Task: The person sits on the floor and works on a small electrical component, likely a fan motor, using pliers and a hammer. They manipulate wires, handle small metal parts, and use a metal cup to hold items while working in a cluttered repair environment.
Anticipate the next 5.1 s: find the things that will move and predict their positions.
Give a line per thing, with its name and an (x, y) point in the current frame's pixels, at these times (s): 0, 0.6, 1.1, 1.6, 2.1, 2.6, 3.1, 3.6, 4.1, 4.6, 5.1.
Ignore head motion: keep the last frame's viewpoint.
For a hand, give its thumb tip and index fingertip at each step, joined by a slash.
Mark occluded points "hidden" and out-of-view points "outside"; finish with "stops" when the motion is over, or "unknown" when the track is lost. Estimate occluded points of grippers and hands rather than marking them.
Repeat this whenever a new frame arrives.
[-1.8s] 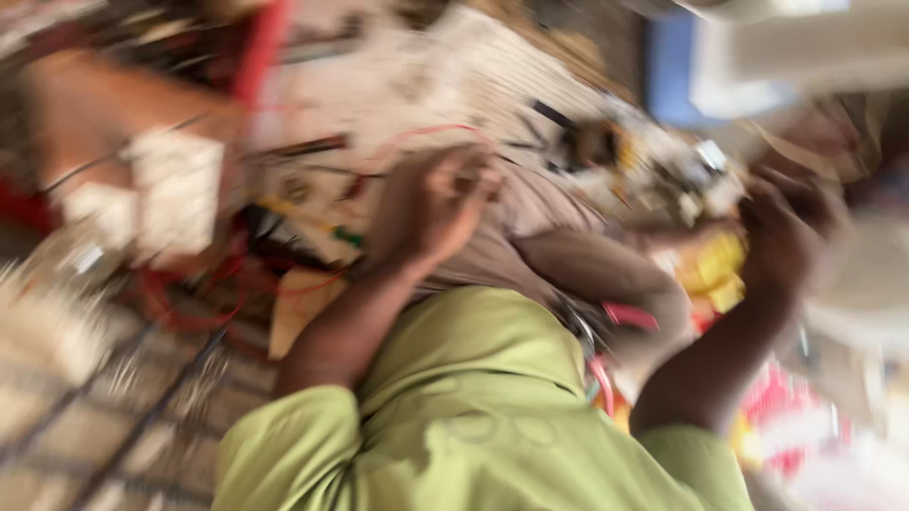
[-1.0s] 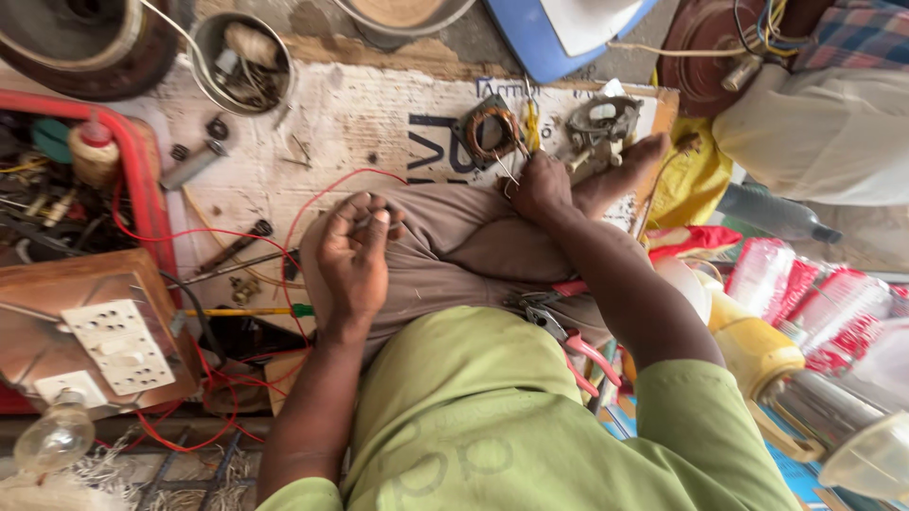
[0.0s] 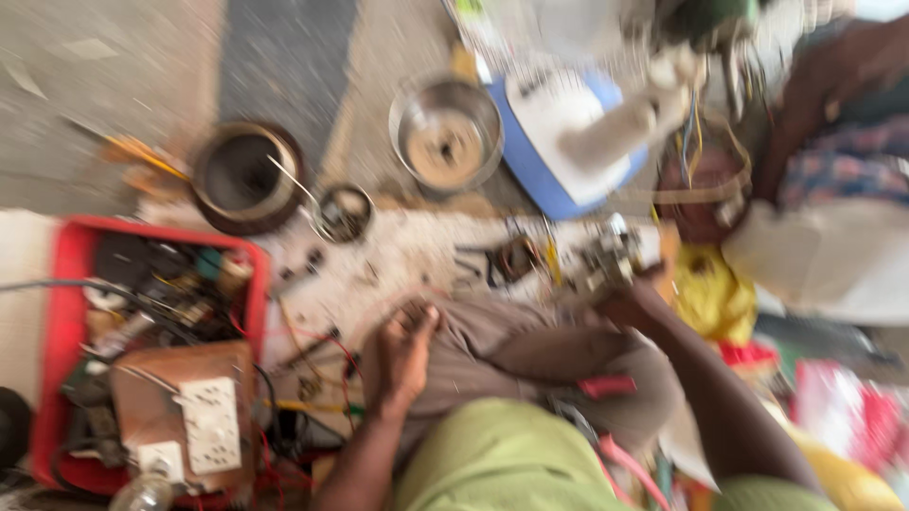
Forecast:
steel mixer jar with yellow handle: (446, 135) (446, 135) (439, 121) (443, 119) (461, 121) (504, 177) (500, 248) (506, 284) (505, 288) (479, 306) (477, 308)
left hand: (430, 320)/(433, 321) (419, 233)/(428, 231) (391, 130)/(436, 115) (391, 134)/(447, 110) (405, 123)/(463, 103) (439, 153)/(491, 132) (446, 221)/(493, 222) (466, 247)/(495, 251) (472, 251)/(492, 255) (446, 271)/(466, 276) (438, 269)/(459, 276)
right hand: (591, 301)/(588, 300) (594, 263)/(590, 255) (616, 248)/(609, 243) (615, 246)/(611, 242) (629, 245)/(627, 236) (674, 213)/(667, 193) (597, 253)/(592, 244) (529, 298)/(525, 283) (498, 285)/(495, 265) (472, 309)/(474, 295) (473, 318)/(473, 302)

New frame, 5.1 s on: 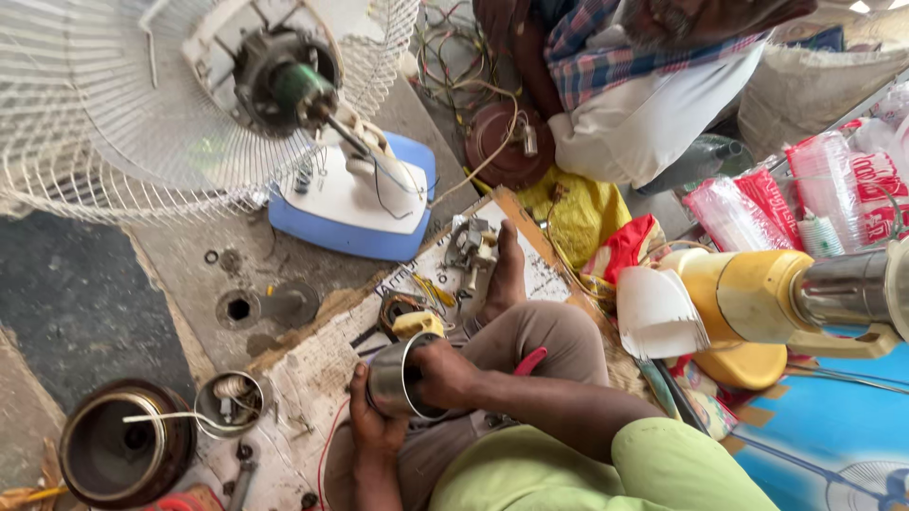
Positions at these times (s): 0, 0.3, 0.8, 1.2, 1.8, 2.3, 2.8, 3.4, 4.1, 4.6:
steel mixer jar with yellow handle: (403, 378) (405, 379) (403, 388) (393, 375) (391, 359) (393, 348) (391, 330) (407, 311) (317, 181) (255, 231)
left hand: (357, 368)/(381, 356) (360, 368)/(384, 358) (357, 377)/(378, 365) (342, 372)/(366, 356) (335, 363)/(375, 334) (326, 362)/(374, 320) (330, 356)/(385, 318) (342, 348)/(384, 319) (365, 427)/(367, 426) (374, 424)/(364, 424)
right hand: (412, 385)/(403, 371) (418, 386)/(410, 376) (409, 398)/(406, 390) (391, 391)/(387, 377) (457, 384)/(411, 347) (426, 387)/(403, 366) (423, 374)/(416, 354) (445, 343)/(438, 331) (376, 240)/(362, 220) (299, 284)/(285, 267)

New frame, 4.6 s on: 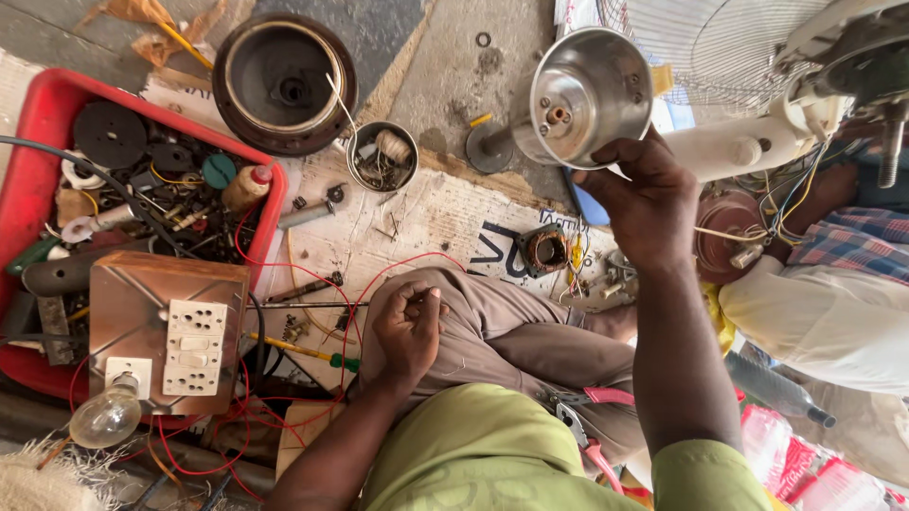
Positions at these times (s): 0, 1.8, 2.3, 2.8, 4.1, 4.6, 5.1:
steel mixer jar with yellow handle: (588, 99) (533, 127) stops
wooden socket box with light bulb: (168, 336) (168, 336) (168, 336) (168, 336) (166, 339) (51, 397) (49, 388)
left hand: (436, 294)/(428, 285) (313, 215)/(305, 205) (337, 279)/(330, 300) (364, 327)/(355, 342) (173, 391)/(228, 358) (99, 465)/(160, 407) (74, 440)/(137, 406)
right hand: (580, 176)/(595, 158) (685, 302)/(686, 298) (690, 300)/(689, 294) (668, 323)/(665, 319) (673, 285)/(675, 289) (659, 286)/(665, 300) (672, 329)/(679, 310)

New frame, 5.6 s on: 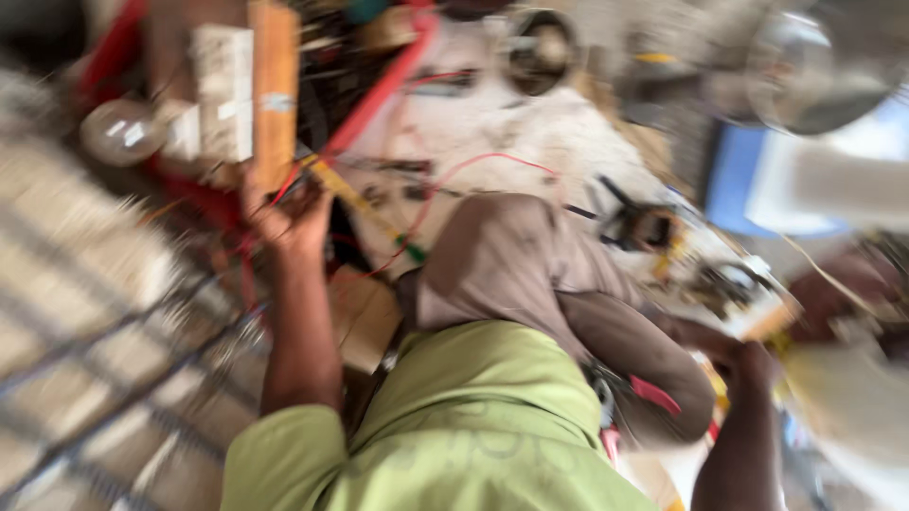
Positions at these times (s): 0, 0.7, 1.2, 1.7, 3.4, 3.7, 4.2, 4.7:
wooden socket box with light bulb: (234, 92) (307, 21) (284, 54) (320, 22) stops
left hand: (239, 159)/(269, 145) (297, 64)/(306, 69) (258, 88)/(283, 81) (366, 108)/(375, 126) (450, 143)/(467, 124) (444, 139)/(461, 121) (436, 126)/(440, 118) (439, 134)/(439, 135)
right hand: (739, 331)/(739, 333) (736, 333)/(727, 328) (730, 325)/(747, 320) (587, 257)/(662, 230) (596, 238)/(679, 222) (592, 235)/(671, 219) (592, 240)/(672, 222) (620, 246)/(699, 233)

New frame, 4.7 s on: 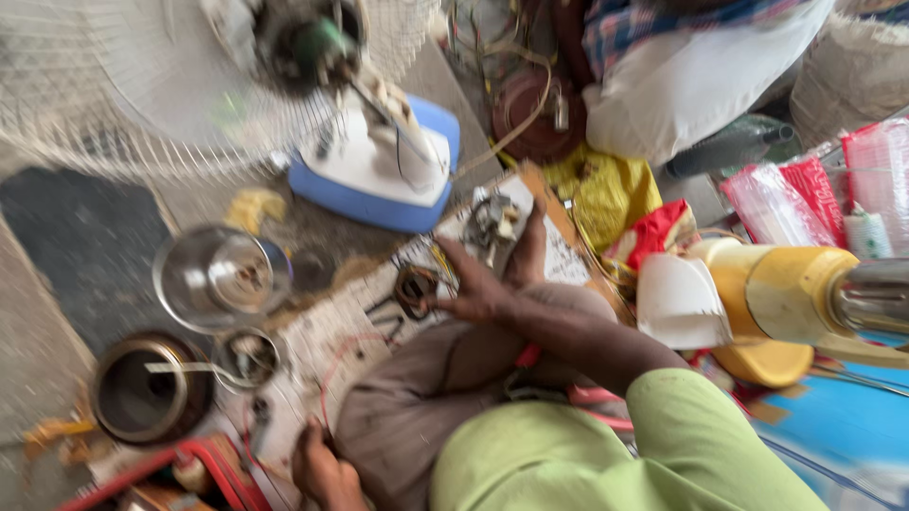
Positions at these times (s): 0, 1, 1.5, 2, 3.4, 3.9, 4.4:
left hand: (308, 417)/(313, 413) (312, 409)/(310, 409) (317, 410)/(315, 410) (343, 448)/(330, 439) unknown
right hand: (423, 306)/(435, 233) (430, 275)/(451, 217) (475, 221)/(505, 171) (536, 163)/(540, 150) (536, 246)/(551, 237) (551, 233)/(562, 216) (570, 358)/(567, 349)

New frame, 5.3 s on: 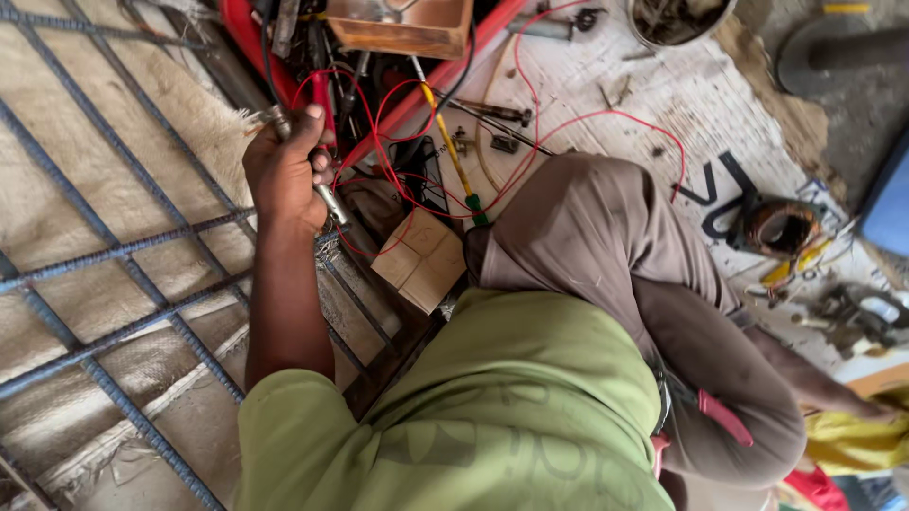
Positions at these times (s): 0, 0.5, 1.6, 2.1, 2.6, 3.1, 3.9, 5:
short steel rod tool: (310, 170) (333, 223) hidden hidden (380, 79) (483, 189) (490, 185) (501, 199)
white plastic cover: outside outside outside outside outside outside (804, 456) (792, 435)
black-handled hammer: (629, 508) (629, 508) (629, 508) (629, 508) (629, 508) hidden hidden (606, 471)
left hand: (314, 108)/(311, 119) (347, 176)/(334, 173) (380, 201)/(380, 201) (366, 170)/(365, 169) (428, 72)/(421, 70) (528, 182)/(522, 177) (537, 176)/(524, 174) (549, 191)/(537, 189)
right hand: (639, 429)/(634, 425) (663, 443)/(654, 436) (534, 389)/(527, 370) (527, 374)/(522, 351) (584, 483)/(587, 493) (668, 474)/(668, 472) (760, 421)/(762, 417) (630, 436)/(640, 434)

